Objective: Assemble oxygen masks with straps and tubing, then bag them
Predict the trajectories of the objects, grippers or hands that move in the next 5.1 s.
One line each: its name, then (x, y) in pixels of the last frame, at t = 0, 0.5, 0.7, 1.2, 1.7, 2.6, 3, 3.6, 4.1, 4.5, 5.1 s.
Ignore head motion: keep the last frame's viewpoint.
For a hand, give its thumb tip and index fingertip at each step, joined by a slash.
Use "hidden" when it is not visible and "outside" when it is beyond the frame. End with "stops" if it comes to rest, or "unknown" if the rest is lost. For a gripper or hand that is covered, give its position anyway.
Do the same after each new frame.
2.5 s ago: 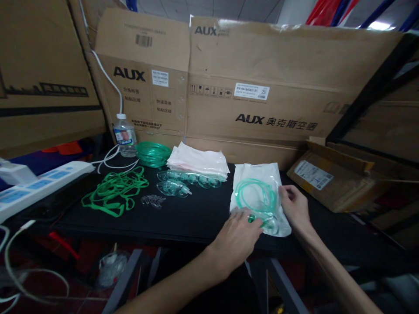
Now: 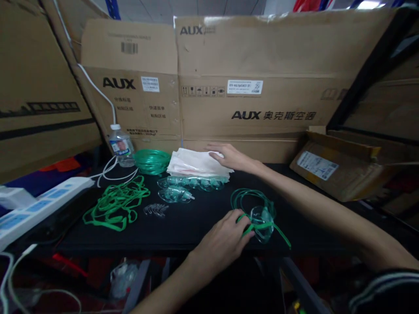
clear green oxygen mask: (261, 223) (266, 225) (263, 219) (260, 221) (267, 215) (233, 203) (228, 205) (223, 207) (215, 216) (218, 211) (212, 214)
coil of green tubing: (253, 205) (253, 205) (253, 205) (252, 197) (247, 197) (252, 227) (249, 227) (249, 226) (248, 210) (248, 208) (247, 204)
green elastic strap: (263, 227) (262, 229) (261, 229) (257, 227) (267, 215) (243, 219) (231, 221) (230, 224) (228, 234) (231, 225) (210, 222)
left hand: (255, 236)/(253, 229) (256, 219)/(251, 208) (255, 212)/(253, 209) (245, 193)/(249, 191) (282, 227)/(269, 202) (239, 215)/(246, 198) (235, 210)/(235, 202) (230, 209)/(232, 205) (224, 218)/(221, 210) (230, 215)/(228, 198) (255, 227)/(250, 222)
right hand: (208, 154)/(203, 154) (277, 210)/(281, 232) (264, 206)/(267, 220) (260, 205)/(262, 216) (264, 198)/(254, 198) (246, 204)/(238, 205) (242, 207)/(233, 203) (239, 204)/(231, 204) (246, 202)/(239, 199) (264, 222)/(259, 219) (267, 219)/(254, 215)

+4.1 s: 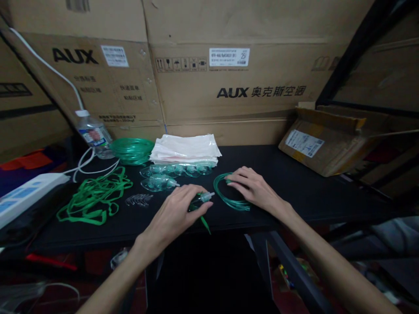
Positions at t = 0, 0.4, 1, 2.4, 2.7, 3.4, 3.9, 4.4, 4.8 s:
coil of green tubing: (233, 192) (232, 190) (232, 186) (247, 202) (248, 201) (236, 154) (129, 134) (131, 142) (133, 146)
green elastic strap: (203, 219) (208, 209) (186, 208) stops
left hand: (208, 202)/(206, 194) (215, 198)/(213, 182) (240, 208)/(236, 203) (252, 223)/(253, 219) (254, 228)/(256, 217) (226, 148)/(223, 143) (117, 120)/(115, 121) (124, 128)/(120, 127) (123, 134)/(115, 130)
right hand: (231, 184)/(225, 182) (249, 202)/(244, 199) (252, 199)/(240, 196) (267, 229)/(255, 220) (271, 228)/(260, 222) unknown

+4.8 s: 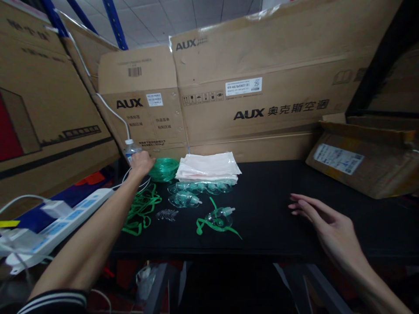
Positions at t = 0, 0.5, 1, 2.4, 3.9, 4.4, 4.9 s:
clear green oxygen mask: (220, 217) (220, 217) (222, 219) (235, 222) (234, 210) (240, 217) (241, 216)
green elastic strap: (213, 226) (213, 226) (218, 227) (226, 225) (218, 235) (219, 225) (223, 229)
left hand: (157, 156)/(152, 154) (202, 194)/(203, 191) (218, 229)/(218, 212) (229, 216)/(231, 226) (232, 220)/(228, 222) (226, 218)/(226, 220) (229, 224)/(231, 229)
right hand: (299, 202)/(293, 196) (275, 206)/(267, 203) (225, 227)/(221, 212) (235, 219)/(226, 215) (243, 211)/(234, 203) (234, 224)/(228, 209) (235, 220)/(230, 212)

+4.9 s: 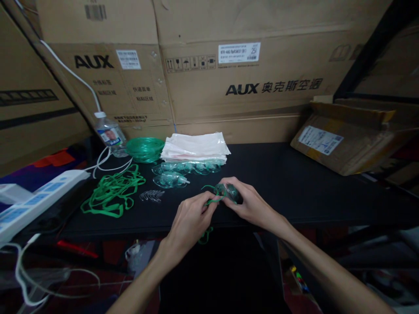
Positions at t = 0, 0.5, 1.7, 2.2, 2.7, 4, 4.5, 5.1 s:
clear green oxygen mask: (228, 193) (234, 182) (237, 180) (235, 179) (227, 188) (228, 198) stops
green elastic strap: (209, 206) (220, 216) (106, 189) (119, 183) hidden hidden hidden hidden
left hand: (216, 201)/(218, 206) (216, 221)/(217, 229) (116, 182)/(113, 175) (126, 187)/(128, 178) (217, 185)/(224, 190) (220, 198)/(221, 191) (220, 196)/(220, 194) (222, 195)/(221, 195)
right hand: (222, 198)/(217, 190) (228, 186)/(229, 177) (225, 186)/(230, 172) (224, 186)/(228, 172) (223, 197)/(218, 176) (223, 200)/(219, 196) (226, 194)/(217, 184) (224, 194)/(215, 192)

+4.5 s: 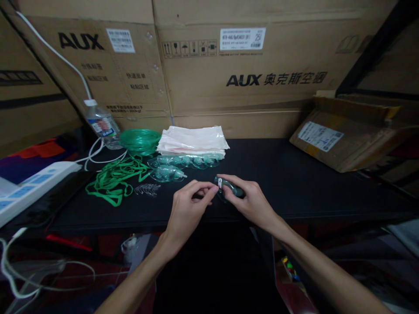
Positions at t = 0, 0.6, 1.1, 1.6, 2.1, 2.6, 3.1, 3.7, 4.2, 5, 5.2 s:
clear green oxygen mask: (228, 189) (227, 191) (226, 191) (226, 193) (227, 205) (226, 199) (226, 196) (221, 201) (219, 200) (203, 191) (195, 177)
small metal nose clip: (220, 183) (220, 184) (220, 184) (221, 186) (220, 199) (214, 199) (212, 199) (201, 197) (157, 191) hidden hidden
left hand: (218, 191)/(218, 189) (220, 189)/(219, 189) (219, 187)/(219, 188) (220, 188)/(221, 191) (221, 206)/(225, 190) (214, 205)/(218, 189) (212, 204)/(219, 190) (201, 201)/(205, 189) (162, 198)/(166, 178) (189, 186)/(193, 184) (170, 174)/(175, 169)
right hand: (224, 189)/(215, 178) (222, 188)/(213, 187) (223, 188)/(212, 184) (223, 188)/(213, 184) (221, 190)/(218, 194) (219, 208)/(214, 195) (216, 201)/(217, 195) (216, 203)/(216, 202) (215, 202)/(215, 197) (202, 194)/(199, 185) (197, 177)/(197, 172)

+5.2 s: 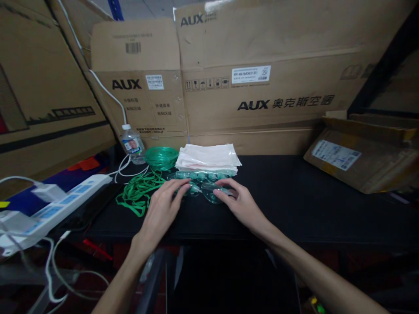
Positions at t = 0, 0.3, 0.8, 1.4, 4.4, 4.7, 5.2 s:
clear green oxygen mask: (212, 192) (203, 185) (193, 186) (191, 188) (200, 188) stops
black smartphone: (92, 208) (92, 208) (92, 208) (92, 208) (77, 197) (89, 202) (90, 209)
left hand: (190, 188)/(194, 184) (181, 186)/(188, 181) (179, 187)/(185, 182) (178, 186)/(186, 181) (93, 208)/(57, 212) (98, 211)/(72, 218) (96, 212)/(73, 212)
right hand: (214, 192)/(213, 187) (202, 184)/(201, 181) (197, 184)/(194, 181) (197, 188)/(195, 184) (279, 223)/(273, 234) stops

